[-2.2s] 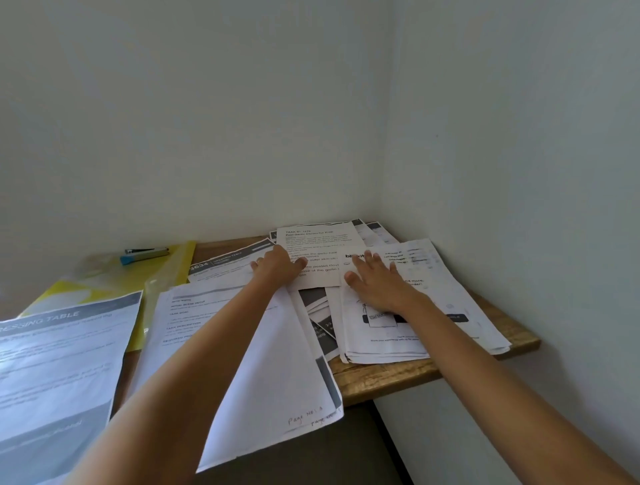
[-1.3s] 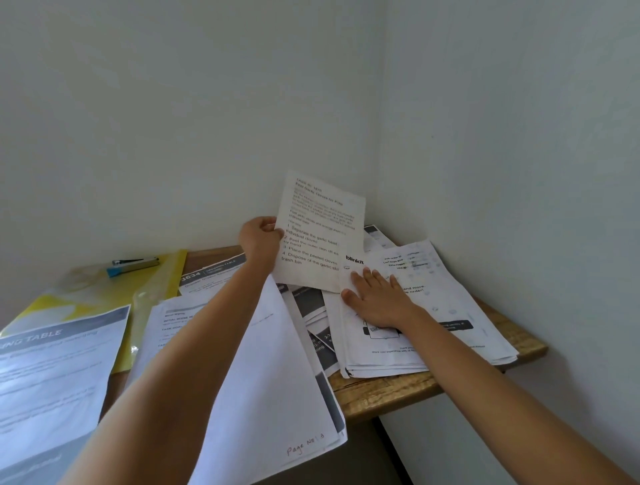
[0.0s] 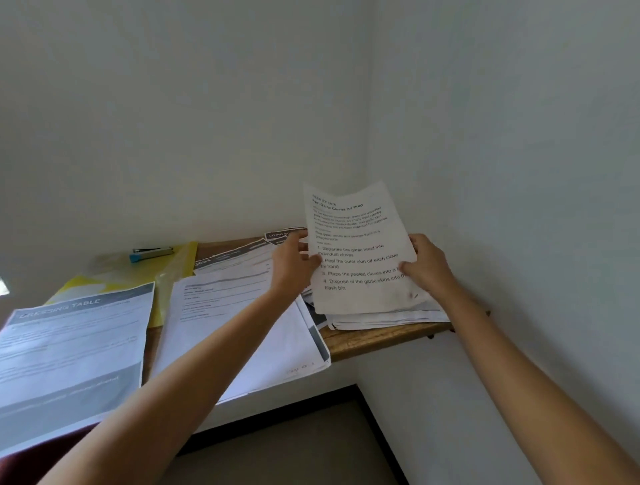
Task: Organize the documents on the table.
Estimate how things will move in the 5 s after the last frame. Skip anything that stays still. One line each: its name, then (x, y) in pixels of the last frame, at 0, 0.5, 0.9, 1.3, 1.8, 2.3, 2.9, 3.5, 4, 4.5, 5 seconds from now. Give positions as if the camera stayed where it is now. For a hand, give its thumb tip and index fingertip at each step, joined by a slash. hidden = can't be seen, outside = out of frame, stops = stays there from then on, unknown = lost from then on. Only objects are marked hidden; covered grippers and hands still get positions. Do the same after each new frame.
plain white sheet with numbered instructions: (360, 251) (376, 284) (377, 281) (378, 282) (392, 279) stops
dark-banded sheet headed 3634: (238, 263) (238, 263) (238, 263) (238, 263) (238, 263) (238, 263) (241, 238) (253, 194) (289, 196) (273, 270) (265, 273)
dark-banded sheet headed 2937: hidden (292, 250) (292, 250) (292, 250) (292, 250) (286, 251) (274, 225) (293, 164) (335, 165) (296, 232) (283, 238)
left hand: (320, 255)/(309, 234) (349, 292)/(350, 268) (363, 297)/(352, 281) (362, 282)/(352, 273) (266, 258)/(257, 251) (266, 270)/(255, 261) (263, 264)/(250, 252) (260, 253)/(244, 236) (219, 234)/(217, 236) (255, 257)/(225, 247) (253, 266)/(222, 256)
right hand: (401, 264)/(405, 239) (414, 284)/(414, 258) (382, 294)/(389, 275) (381, 292)/(389, 273) (302, 245)/(315, 235) (280, 259)/(299, 244) (283, 237)/(288, 234) (304, 181)/(308, 178) (340, 181)/(349, 176) (306, 248)/(315, 237) (288, 270)/(299, 248)

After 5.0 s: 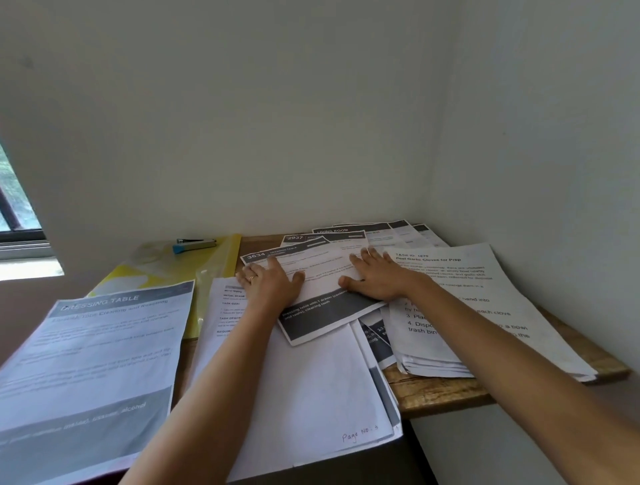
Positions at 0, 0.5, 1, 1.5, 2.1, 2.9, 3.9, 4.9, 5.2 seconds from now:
dark-banded sheet headed 3634: (315, 285) (311, 285) (317, 280) (378, 249) (447, 302) (465, 302) stops
dark-banded sheet headed 2937: (345, 250) (353, 254) (331, 296) (331, 296) (331, 296) (338, 273) (333, 248) (289, 244) (295, 302)
left hand: (299, 270)/(266, 255) (285, 270)/(241, 257) (271, 262)/(265, 252) (329, 232)/(312, 211) (403, 287)/(393, 268) (302, 275)/(275, 270) (273, 268)/(278, 262) (217, 278)/(212, 256) (201, 323)/(194, 293)
right hand: (340, 279)/(353, 251) (341, 284)/(358, 257) (349, 277)/(357, 250) (437, 239)/(434, 223) (476, 292)/(480, 279) (413, 306)/(414, 285) (370, 279)/(371, 271) (341, 258)/(345, 243) (354, 285)/(353, 273)

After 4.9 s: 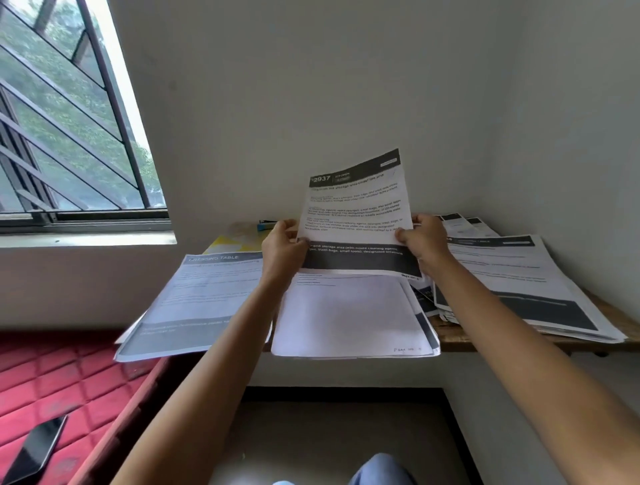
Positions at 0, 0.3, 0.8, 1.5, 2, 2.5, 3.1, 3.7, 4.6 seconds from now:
dark-banded sheet headed 2937: (358, 215) (359, 260) (346, 291) (349, 297) (349, 297) (354, 291) (380, 271) (495, 270) (502, 276)
left hand: (303, 239)/(299, 224) (295, 266)/(287, 248) (334, 281)/(331, 261) (366, 266)/(354, 255) (373, 277)/(351, 249) (355, 289)/(331, 268) (358, 273)/(336, 248) (475, 292)/(465, 259) (414, 243)/(402, 234)
right hand: (397, 232)/(400, 222) (407, 253)/(406, 245) (360, 288)/(367, 255) (376, 251)/(383, 236) (379, 277)/(408, 273) (378, 271)/(406, 266) (408, 239)/(415, 260) (536, 253)/(547, 252) (458, 252)/(460, 243)

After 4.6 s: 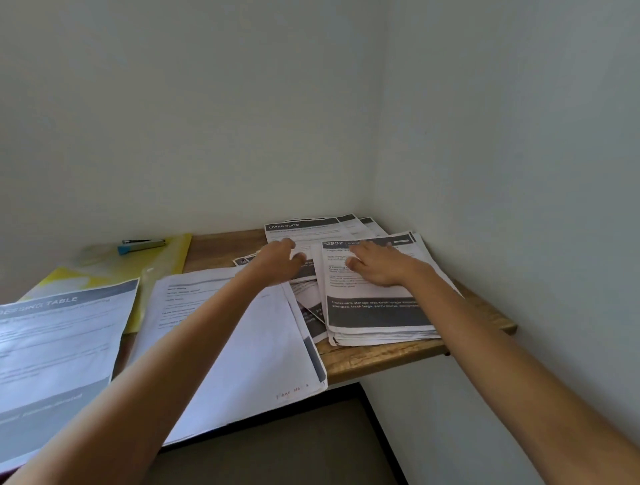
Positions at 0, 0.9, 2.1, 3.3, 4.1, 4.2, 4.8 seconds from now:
sheet headed Living Room: (305, 237) (305, 235) (266, 202) (204, 272) (173, 307) (159, 312) (176, 329)
Dressing Table sheet with red stamps: hidden hidden hidden (281, 231) (290, 248) (302, 244) (341, 239)
left hand: (303, 254)/(292, 244) (283, 238)/(278, 236) (221, 190)/(224, 195) (147, 271)/(146, 275) (108, 294)/(107, 296) (95, 301)/(97, 300) (104, 309)/(104, 297)
right hand: (347, 259)/(350, 247) (327, 261)/(326, 251) (328, 261)/(328, 249) (257, 264)/(264, 252) (313, 233)/(316, 233) (328, 230)/(332, 228) (368, 228)/(371, 228)

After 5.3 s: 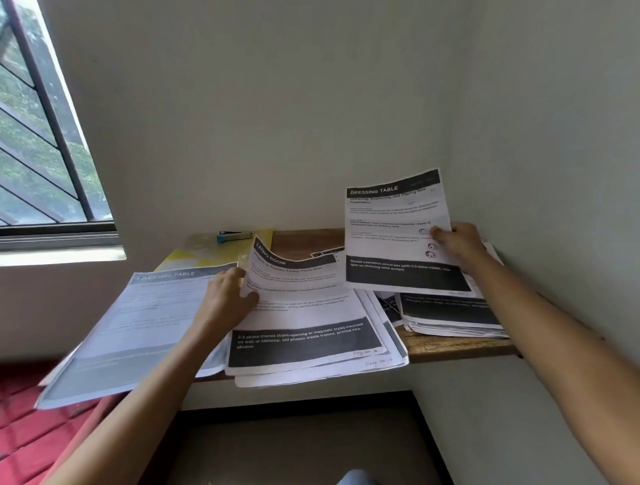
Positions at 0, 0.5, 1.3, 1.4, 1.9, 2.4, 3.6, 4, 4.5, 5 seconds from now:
sheet headed Living Room: (298, 305) (301, 318) hidden hidden hidden hidden hidden hidden hidden hidden
Dressing Table sheet with red stamps: (400, 233) (365, 248) (307, 309) (309, 309) (304, 313) (314, 317) stops
dark-banded sheet headed Dressing Table: (394, 233) (394, 233) (394, 233) (394, 233) (394, 233) (394, 233) (387, 231) (360, 224) (322, 237) (314, 261)
dark-banded sheet headed Dressing Table: hidden hidden hidden hidden hidden hidden hidden (377, 244) (347, 263) (320, 288)
left hand: (254, 293)/(245, 274) (270, 255)/(270, 258) (294, 280)/(288, 258) (304, 287)/(299, 265) (314, 298)/(306, 283) (355, 240)/(351, 246) (362, 239)/(355, 240) (329, 232)/(328, 232) (282, 249)/(277, 247) (286, 269)/(270, 254)
right hand: (430, 230)/(432, 231) (395, 239)/(396, 242) (315, 305)/(324, 270) (314, 310)/(322, 281) (318, 297)/(327, 276) (384, 253)/(388, 245) (392, 251)/(393, 250) (393, 250)/(393, 247) (387, 249)/(386, 253) (346, 273)/(345, 259)

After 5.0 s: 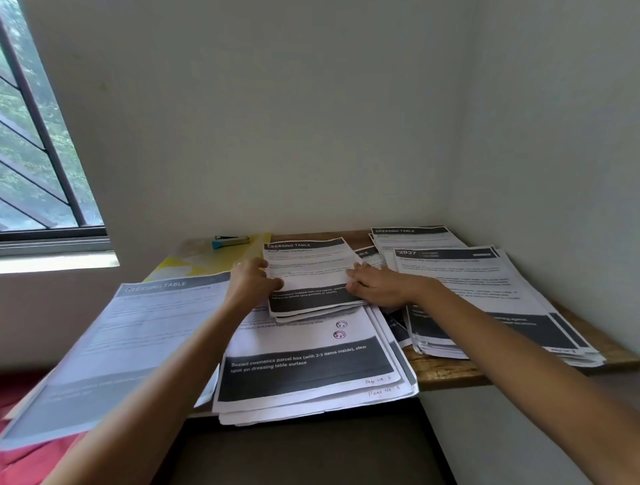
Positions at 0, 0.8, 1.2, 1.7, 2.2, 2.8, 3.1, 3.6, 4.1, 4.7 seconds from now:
dark-banded sheet headed Dressing Table: (312, 272) (312, 274) (295, 270) (271, 291) (168, 311) (151, 339) (153, 337) (138, 344) stops
dark-banded sheet headed Dressing Table: (315, 315) (309, 321) (306, 310) (301, 293) (301, 293) (301, 293) (301, 293) (286, 297) (309, 283) (312, 277)
left hand: (283, 280)/(265, 263) (279, 284)/(267, 267) (249, 273)/(240, 261) (224, 292)/(215, 277) (98, 326)/(94, 300) (109, 336)/(114, 308) (158, 347)/(167, 325) (239, 293)/(239, 279) (304, 309)/(290, 286) (305, 308)/(291, 286)
right hand: (348, 284)/(347, 267) (344, 294)/(346, 274) (334, 278)/(343, 259) (328, 289)/(327, 272) (245, 292)/(242, 274) (187, 326)/(201, 303) (189, 340)/(199, 313) (291, 276)/(310, 266) (341, 286)/(368, 272) (369, 265)/(370, 265)

